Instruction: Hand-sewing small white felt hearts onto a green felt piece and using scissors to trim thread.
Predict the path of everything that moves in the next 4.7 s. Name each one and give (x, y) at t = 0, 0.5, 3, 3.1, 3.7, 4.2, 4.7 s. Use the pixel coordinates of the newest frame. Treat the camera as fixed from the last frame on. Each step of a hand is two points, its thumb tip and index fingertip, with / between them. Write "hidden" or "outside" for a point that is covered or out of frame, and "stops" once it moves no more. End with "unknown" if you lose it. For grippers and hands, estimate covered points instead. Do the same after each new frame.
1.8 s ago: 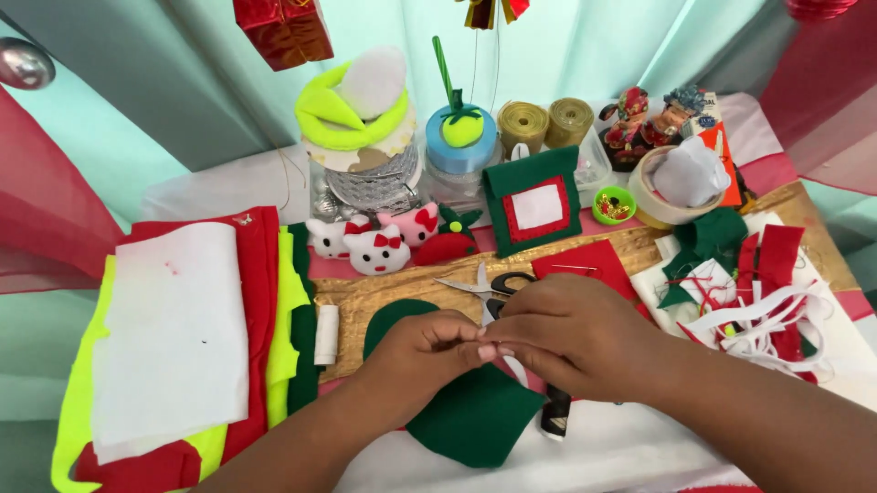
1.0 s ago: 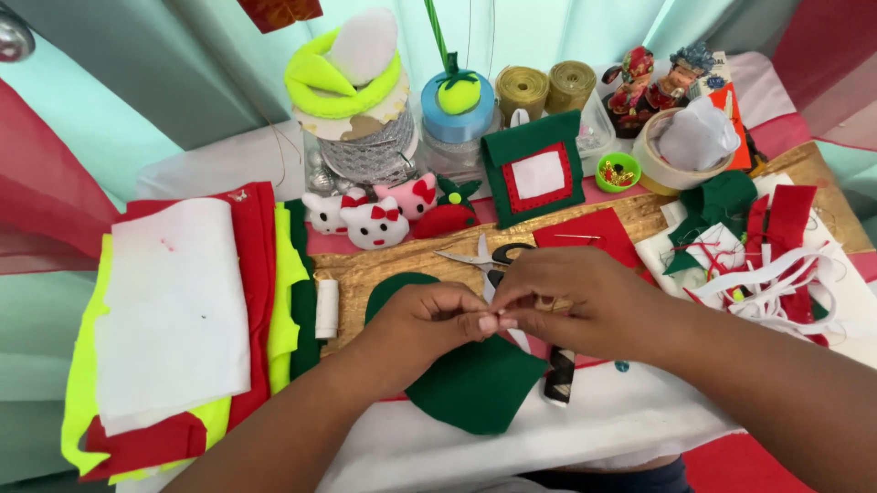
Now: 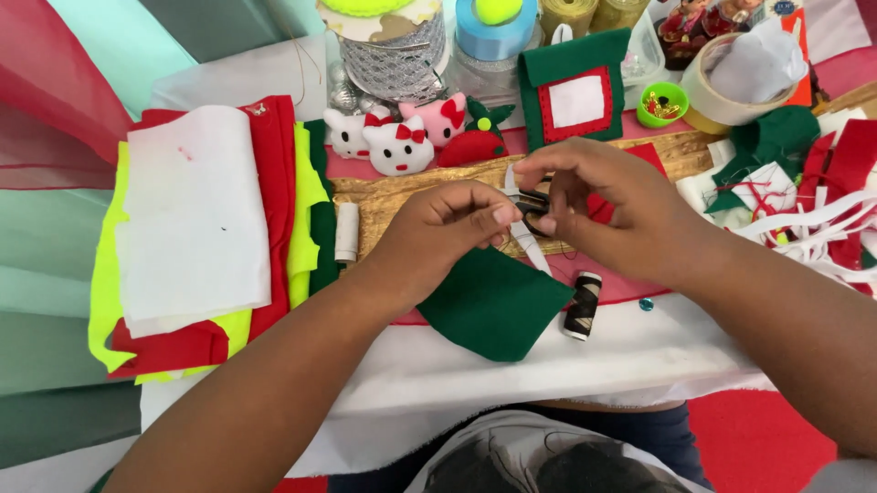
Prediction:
green felt piece with white hearts: (482, 292) (482, 292) (482, 292) (476, 286) (478, 282) (504, 266) (435, 197)
white felt strip: (526, 242) (526, 242) (526, 242) (526, 242) (526, 242) (535, 208) (568, 108)
left hand: (509, 212)/(516, 222) (458, 172)/(471, 179) (439, 203)/(455, 177) (414, 201)/(430, 178) (408, 215)/(409, 207) (431, 196)/(450, 201) (366, 152)/(385, 155)
right hand: (542, 218)/(516, 171) (544, 211)/(531, 211) unknown

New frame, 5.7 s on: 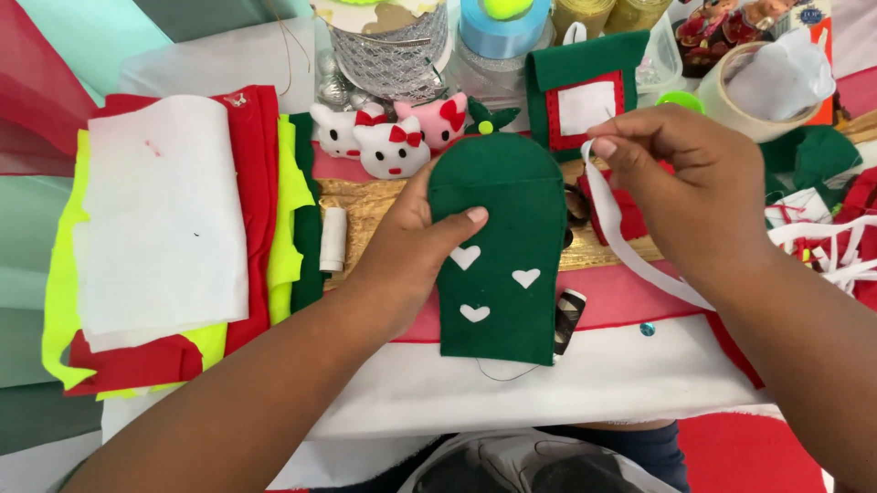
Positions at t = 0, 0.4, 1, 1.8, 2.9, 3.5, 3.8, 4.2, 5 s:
green felt piece with white hearts: (499, 249) (540, 313) (535, 321) (476, 247) (511, 342) (516, 350) (513, 346) (500, 349) (504, 349)
white felt strip: (619, 244) (605, 167) (625, 151) hidden (616, 224) (589, 204) (575, 213) (555, 251) (554, 267)
sewing needle with dark thread: (610, 118) (659, 97) (747, 61) hidden hidden hidden hidden hidden hidden
left hand: (482, 211)/(472, 151) (513, 263)/(541, 210) (523, 286)/(542, 271) (437, 184)/(457, 164) (538, 298)/(524, 308) (531, 299)/(532, 279) (527, 283)/(530, 296) (532, 298)/(525, 287) (533, 301)/(541, 275)
right hand: (602, 140)/(597, 136) (640, 132)/(628, 129) (699, 78)/(695, 86) (602, 214)/(561, 149) (573, 240)/(562, 245) (567, 218)/(554, 215) (557, 231)/(544, 233) (565, 226)/(562, 245) (560, 251)/(557, 268)

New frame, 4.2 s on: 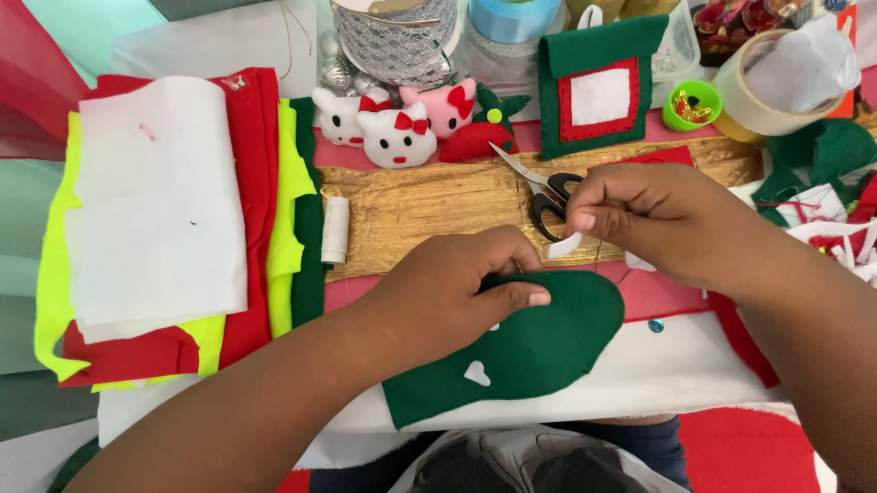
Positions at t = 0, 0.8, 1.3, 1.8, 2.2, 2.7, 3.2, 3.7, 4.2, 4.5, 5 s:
white felt strip: (566, 245) (565, 262) (562, 268) (593, 248) (609, 252) (608, 257) (601, 255) (594, 252) (586, 250) (592, 260) (594, 247)
left hand: (542, 294)/(534, 282) (543, 297)/(550, 270) (542, 295)/(542, 280) (539, 285)/(535, 281) (542, 297)/(533, 292) (543, 296)/(530, 294) (539, 284)/(530, 295) (546, 271)/(544, 264) (530, 272)/(523, 269) (566, 297)/(517, 265) (533, 278)/(534, 245)
right hand: (577, 219)/(572, 238) (571, 245)/(567, 262) (568, 248)/(567, 268) (563, 272)/(541, 263) (571, 265)/(550, 267) (566, 277)/(549, 277) (558, 280)/(539, 271) (557, 266)/(550, 261) (546, 263)/(541, 260) (542, 274)/(539, 275) (548, 252)/(546, 251)

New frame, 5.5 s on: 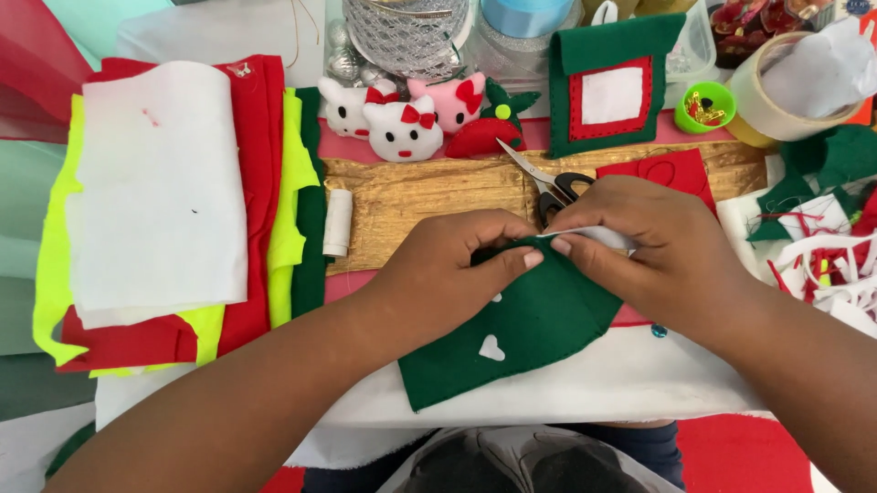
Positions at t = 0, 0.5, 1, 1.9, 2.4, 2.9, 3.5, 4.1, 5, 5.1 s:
green felt piece with white hearts: (507, 320) (502, 324) (500, 325) (498, 317) (494, 234) (492, 222) (544, 280) (552, 295) (538, 309) (536, 309)
white felt strip: (598, 236) (595, 241) (589, 243) (600, 241) (623, 240) (631, 241) (627, 221) (598, 227) (618, 240) (618, 241)
left hand: (537, 256)/(538, 261) (541, 262)/(512, 283) (546, 269)/(487, 286) (542, 252)/(538, 230) (569, 310)/(585, 296) (548, 285)/(567, 239) (528, 241)/(544, 235) (531, 251)/(543, 244) (548, 263)/(547, 263) (546, 266)/(546, 264)
right hand: (560, 242)/(548, 230) (557, 253)/(548, 235) (552, 268)/(549, 240) (566, 259)/(555, 237) (609, 219)/(617, 220) (608, 239)/(608, 221) (590, 251)/(586, 204) (608, 220)/(593, 221) (571, 250)/(565, 250) (571, 250)/(563, 250)

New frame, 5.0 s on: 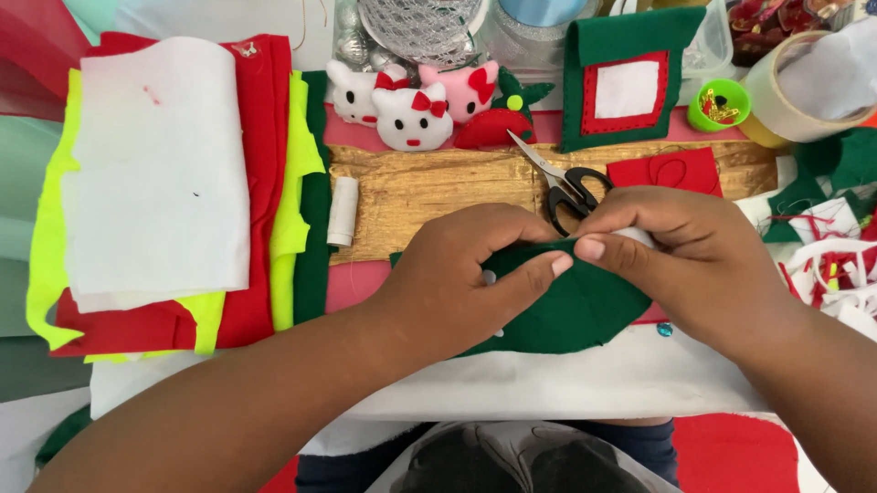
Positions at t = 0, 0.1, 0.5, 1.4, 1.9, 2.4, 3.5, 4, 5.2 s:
green felt piece with white hearts: (545, 305) (543, 305) (575, 335) (558, 327) (582, 330) (578, 332) (513, 331) (468, 289) (455, 410)
white felt strip: (630, 237) (630, 238) (677, 299) (640, 300) (663, 335) (662, 334) (602, 262) (574, 247) (576, 336)
sewing needle with dark thread: hidden hidden (617, 200) (598, 192) (606, 295) (607, 289) hidden hidden hidden
left hand: (560, 258)/(557, 259) (557, 261)/(556, 260) (570, 320)/(576, 311) (561, 289)/(517, 302) (575, 289)/(571, 299) (565, 278)/(571, 295) (539, 244)/(549, 243) (537, 222)/(529, 258) (545, 244)/(536, 257)
right hand: (581, 247)/(573, 246) (581, 247)/(572, 246) (655, 181)/(630, 194) (621, 185)/(630, 193) (662, 282)/(633, 268) (665, 279)/(635, 268) (621, 246)/(579, 232) (579, 277)/(583, 219) (554, 350)/(580, 349)

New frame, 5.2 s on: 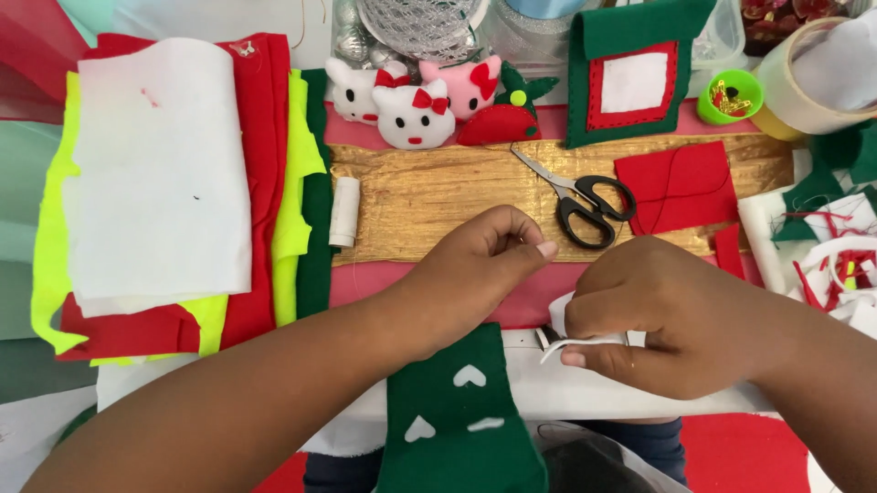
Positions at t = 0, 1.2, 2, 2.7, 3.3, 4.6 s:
green felt piece with white hearts: (459, 418) (556, 289) (545, 221) (499, 282) (477, 325) (481, 362)
white felt strip: (582, 341) (640, 203) (612, 311) (628, 238) (656, 241) (627, 291)
left hand: (550, 245)/(541, 258) (499, 186)/(515, 164) (532, 211)/(524, 138) (468, 211)/(479, 219) (538, 243)/(539, 247) (566, 293)/(559, 304)
right hand: (560, 355)/(587, 354) (615, 220)/(601, 138) (570, 259)/(592, 294) (660, 199)/(602, 189) (644, 224)/(625, 243) (596, 288)/(596, 282)

